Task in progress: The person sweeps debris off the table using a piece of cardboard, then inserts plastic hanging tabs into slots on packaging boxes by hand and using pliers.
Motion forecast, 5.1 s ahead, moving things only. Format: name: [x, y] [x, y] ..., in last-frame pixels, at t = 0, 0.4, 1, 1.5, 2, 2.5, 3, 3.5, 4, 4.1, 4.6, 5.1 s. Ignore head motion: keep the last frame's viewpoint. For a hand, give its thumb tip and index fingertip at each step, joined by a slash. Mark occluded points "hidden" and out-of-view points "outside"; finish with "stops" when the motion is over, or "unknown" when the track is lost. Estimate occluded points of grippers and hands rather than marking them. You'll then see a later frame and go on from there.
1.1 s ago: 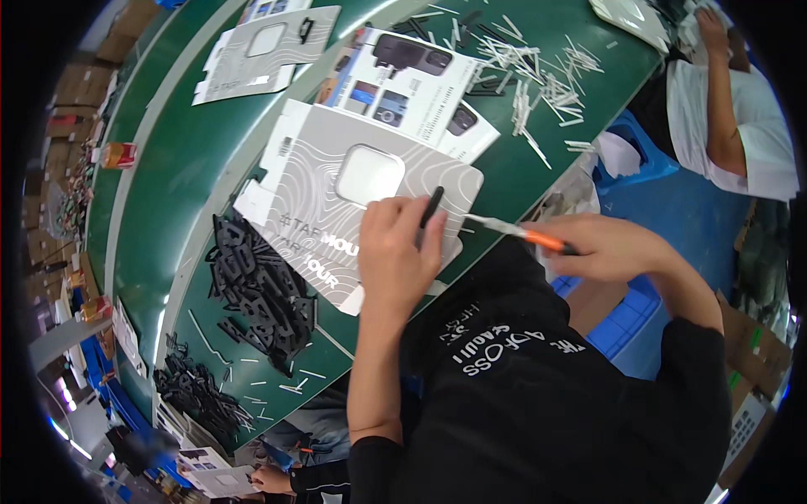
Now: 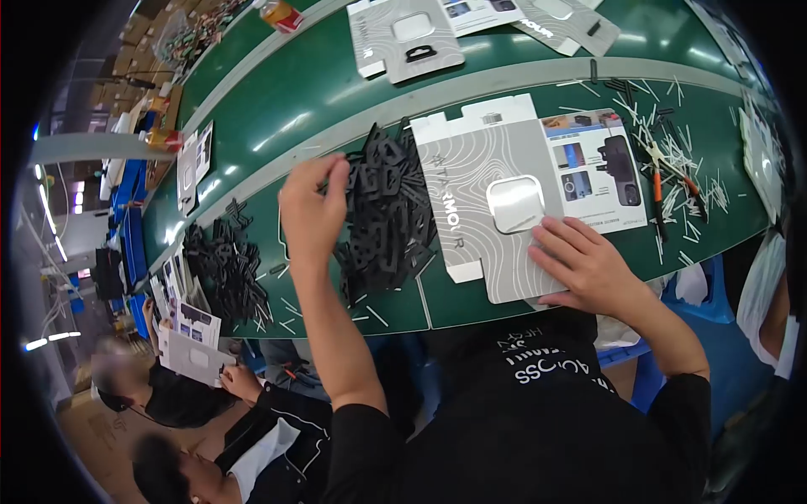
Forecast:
black plastic retaining strip: [593, 71] [593, 71] [593, 71] [593, 71] [593, 71] [593, 71] [574, 58] [571, 130] [544, 262] [545, 275] [534, 304] [546, 262]
black plastic hanging tab: hidden hidden [382, 268] [448, 269] [506, 269] [525, 259] hidden hidden hidden [548, 256] [548, 256] hidden
left hand: [345, 164]/[342, 152] [357, 186]/[357, 166] [386, 257]/[388, 242] [485, 285]/[491, 281] [496, 294]/[489, 264] [524, 305]/[505, 315] [587, 66]/[573, 61] [601, 59]/[595, 58] [529, 265]/[536, 244] [526, 280]/[530, 253] [533, 308]/[538, 291] [539, 274]/[541, 262]
right hand: [541, 301]/[534, 252] [544, 286]/[538, 256] [539, 278]/[539, 256] [527, 301]/[527, 275] [534, 292]/[536, 267] [538, 258]/[539, 254] [545, 259]/[541, 254] [545, 259]/[541, 254] [584, 260]/[572, 268] [574, 275]/[564, 282] [542, 322]/[543, 327] [566, 274]/[563, 273]

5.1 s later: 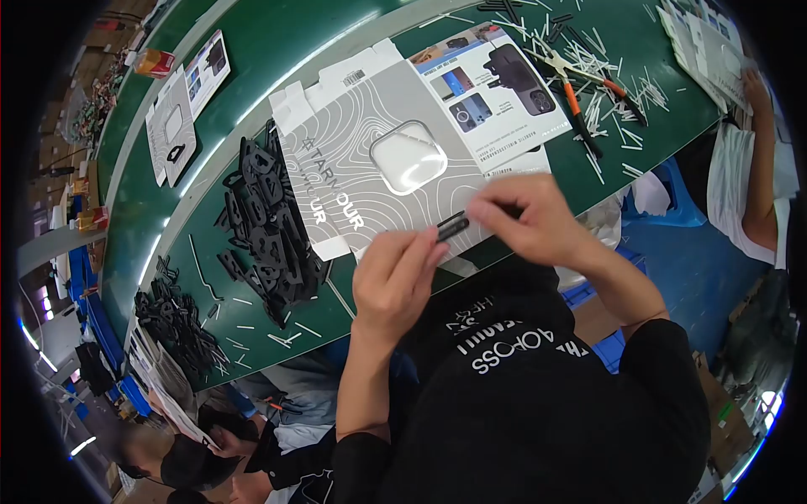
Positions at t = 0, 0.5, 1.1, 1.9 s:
left hand: [443, 246]/[438, 233] [446, 236]/[442, 224] [443, 232]/[439, 224] [445, 225]/[443, 217]
right hand: [478, 236]/[474, 236] [470, 222]/[464, 216] [469, 216]/[464, 211] [587, 116]/[596, 77]

